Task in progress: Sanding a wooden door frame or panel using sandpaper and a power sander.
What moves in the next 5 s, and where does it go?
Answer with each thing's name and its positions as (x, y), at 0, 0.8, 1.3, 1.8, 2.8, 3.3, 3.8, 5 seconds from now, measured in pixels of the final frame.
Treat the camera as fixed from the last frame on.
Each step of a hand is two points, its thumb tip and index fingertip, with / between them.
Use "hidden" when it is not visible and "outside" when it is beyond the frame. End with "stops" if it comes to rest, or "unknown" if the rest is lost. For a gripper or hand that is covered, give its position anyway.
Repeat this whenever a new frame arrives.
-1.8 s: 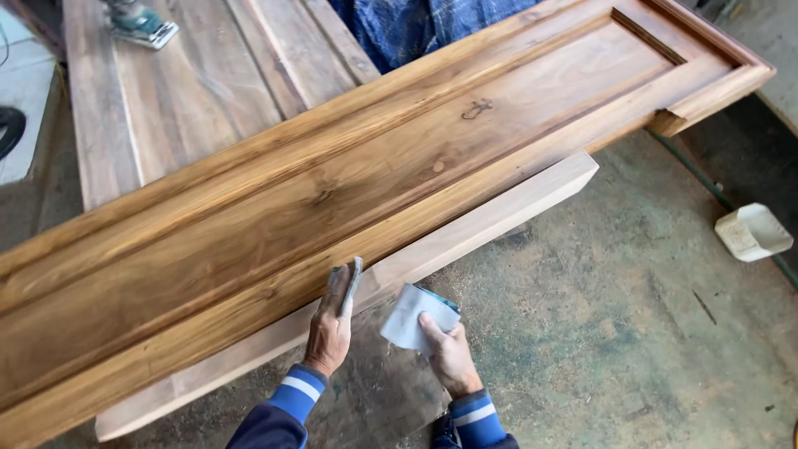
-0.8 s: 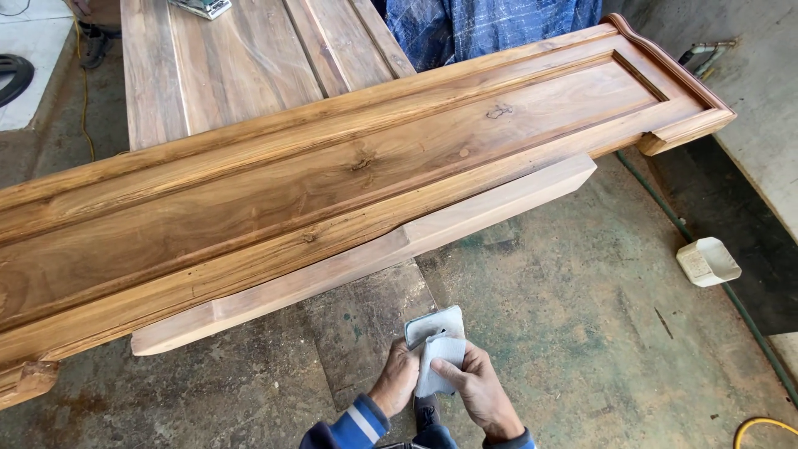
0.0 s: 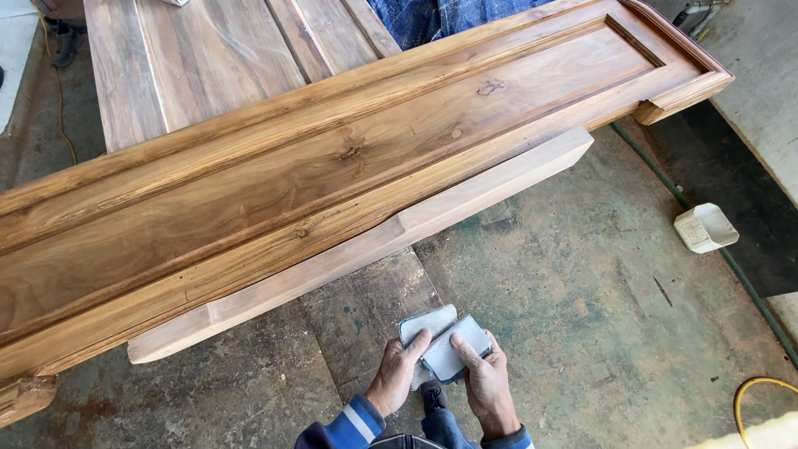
large folded gray sandpaper sheet: (428, 329) (421, 338) (352, 214) (339, 189) (343, 194) stops
small folded gray sandpaper piece: (456, 349) (430, 332) (459, 188) (439, 195) (404, 206) (403, 201) (376, 217) (438, 195)
left hand: (427, 333)/(444, 330) (417, 318)/(430, 317) (351, 220)/(345, 216) (336, 195)/(317, 176) (337, 196)/(322, 177) stops
right hand: (456, 338)/(461, 333) (446, 339)/(441, 329) (477, 187)/(460, 183) (457, 187)/(431, 188) (423, 205)/(417, 205) (414, 202)/(412, 202) (389, 214)/(392, 218) (443, 192)/(440, 193)

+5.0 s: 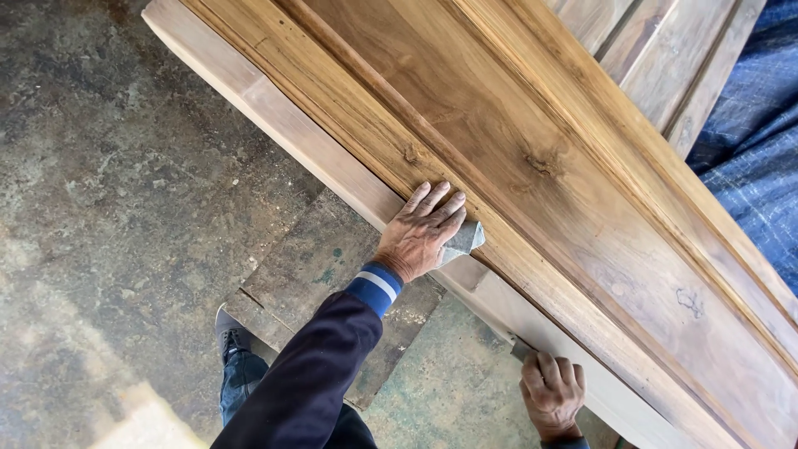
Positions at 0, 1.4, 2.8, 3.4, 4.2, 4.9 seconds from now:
large folded gray sandpaper sheet: (459, 241) (464, 395) outside (568, 429) (573, 429) (585, 431)
small folded gray sandpaper piece: (524, 350) (506, 436) outside outside outside outside
left hand: (450, 236)/(462, 208) (483, 385)/(492, 393) outside (550, 435)/(576, 432) (556, 434)/(582, 433) (563, 434)/(596, 440)
right hand: (532, 353)/(528, 354) outside outside outside outside outside

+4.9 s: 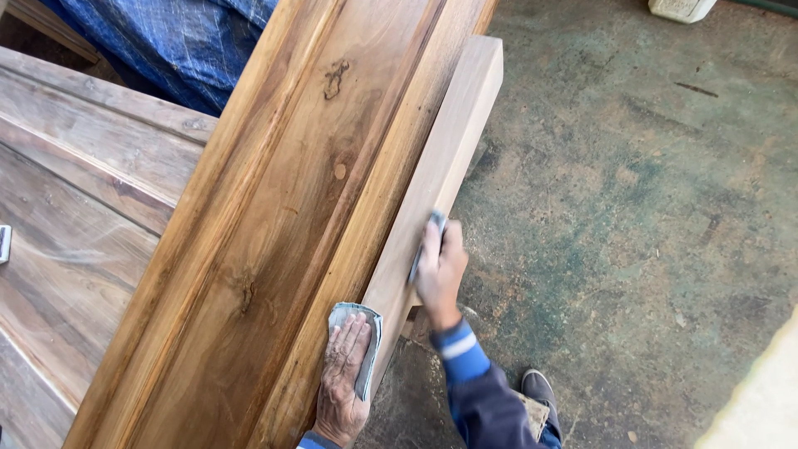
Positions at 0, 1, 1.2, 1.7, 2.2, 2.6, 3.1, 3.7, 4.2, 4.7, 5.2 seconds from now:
large folded gray sandpaper sheet: (357, 340) (346, 338) (347, 334) (375, 328) (457, 286) (453, 294) (447, 300) (446, 296) (437, 309) (428, 305) (435, 283)
small folded gray sandpaper piece: (430, 238) (434, 236) (396, 295) (421, 273) (508, 224) (575, 84) (561, 96) (568, 90) (554, 119) (511, 186) (483, 241)
left hand: (364, 363)/(365, 326) (355, 357)/(354, 321) (353, 357)/(353, 319) (373, 351)/(379, 314) (454, 306)/(457, 268) (462, 314)/(456, 285) (457, 314)/(450, 297) (456, 313)/(450, 295) (444, 321)/(441, 306) (441, 320)/(433, 301) (446, 305)/(435, 277)
right hand: (430, 227)/(429, 240) (430, 230)/(426, 243) (396, 297)/(391, 299) (422, 274)/(415, 273) (507, 227)/(502, 222) (567, 87)/(565, 101) (565, 81)/(557, 95) (571, 79)/(564, 94) (557, 111)/(551, 124) (515, 178)/(509, 192) (487, 236)/(483, 248)

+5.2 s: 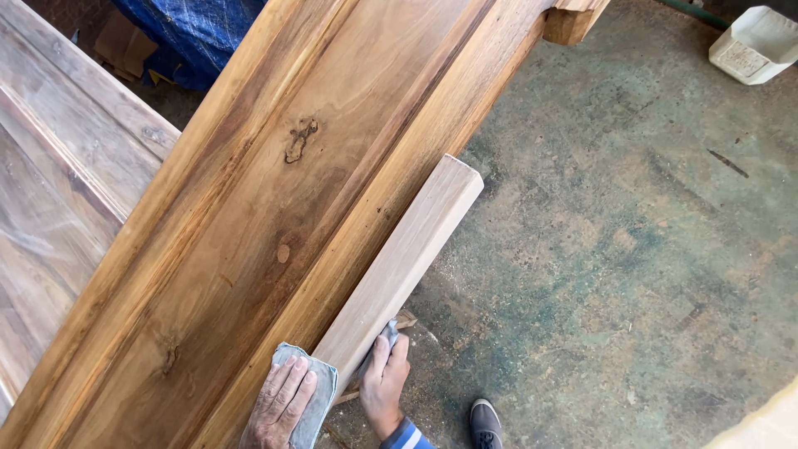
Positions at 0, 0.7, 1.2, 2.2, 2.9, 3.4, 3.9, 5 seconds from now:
large folded gray sandpaper sheet: (305, 385) (296, 380) (293, 384) (286, 387) (295, 380) (295, 377) (291, 381) outside
small folded gray sandpaper piece: (385, 338) (358, 336) (365, 334) (425, 240) (443, 236) (466, 202) (476, 174) (321, 375)
left hand: (306, 416)/(309, 378) (298, 422)/(299, 371) (292, 410)/(298, 378) (281, 434)/(290, 370) (299, 416)/(299, 376) (301, 410)/(299, 374) (286, 405)/(294, 366) outside/(220, 448)
right hand: (389, 336)/(383, 344) (348, 341)/(353, 334) (359, 336)/(359, 335) (423, 239)/(419, 247) (447, 233)/(439, 239) (470, 198)/(460, 207) (480, 166)/(475, 180) (319, 367)/(318, 371)

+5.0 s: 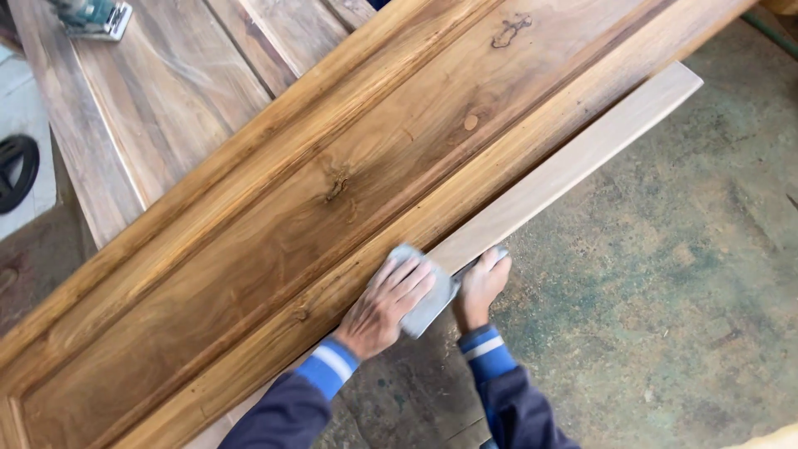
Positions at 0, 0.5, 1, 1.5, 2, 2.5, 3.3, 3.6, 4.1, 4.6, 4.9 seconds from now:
large folded gray sandpaper sheet: (421, 289) (371, 325) (331, 354) (533, 170) (639, 133) (570, 200) (563, 188) (748, 65) (726, 88) (571, 203) (579, 197)
small folded gray sandpaper piece: (490, 257) (370, 310) (411, 318) (609, 161) (670, 144) (650, 155) (621, 171) outside (760, 87) (684, 154) (619, 187)
right hand: (494, 249)/(484, 254) (370, 306)/(369, 305) (417, 310)/(409, 313) (612, 159)/(595, 168) (647, 144)/(651, 133) (599, 199)/(617, 183) (614, 174)/(611, 175) outside/(792, 69) (751, 86)/(738, 100) (686, 150)/(672, 160) (618, 186)/(610, 188)

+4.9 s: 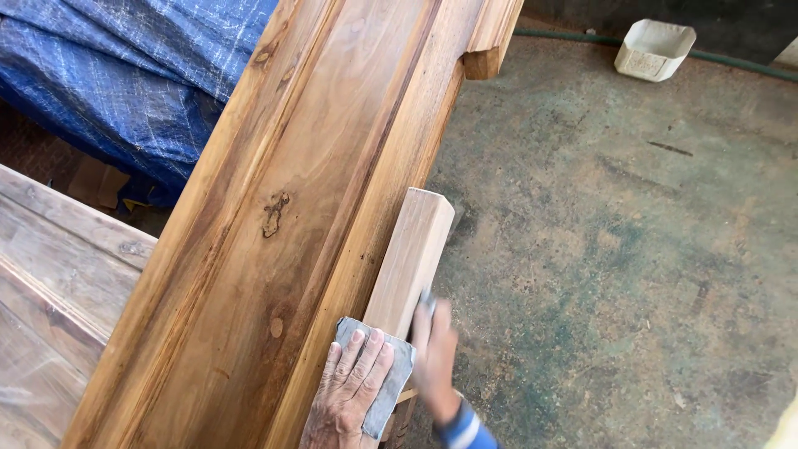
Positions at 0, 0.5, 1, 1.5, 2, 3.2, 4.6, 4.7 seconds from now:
large folded gray sandpaper sheet: (375, 368) (374, 376) (318, 445) outside outside (323, 444) (283, 431) (279, 429)
small folded gray sandpaper piece: (426, 307) (432, 301) (387, 355) (358, 399) (338, 424) (374, 430) (401, 248) (377, 304)
left hand: (389, 401)/(388, 349) (371, 405)/(384, 353) outside/(329, 421) outside outside outside/(334, 421) outside/(294, 401) outside/(289, 406)
right hand: (423, 309)/(422, 311) (426, 301)/(424, 308) (383, 359)/(386, 367) (356, 398)/(354, 404) (332, 421)/(330, 427) (371, 433)/(365, 422) (397, 247)/(396, 253) (374, 304)/(372, 309)

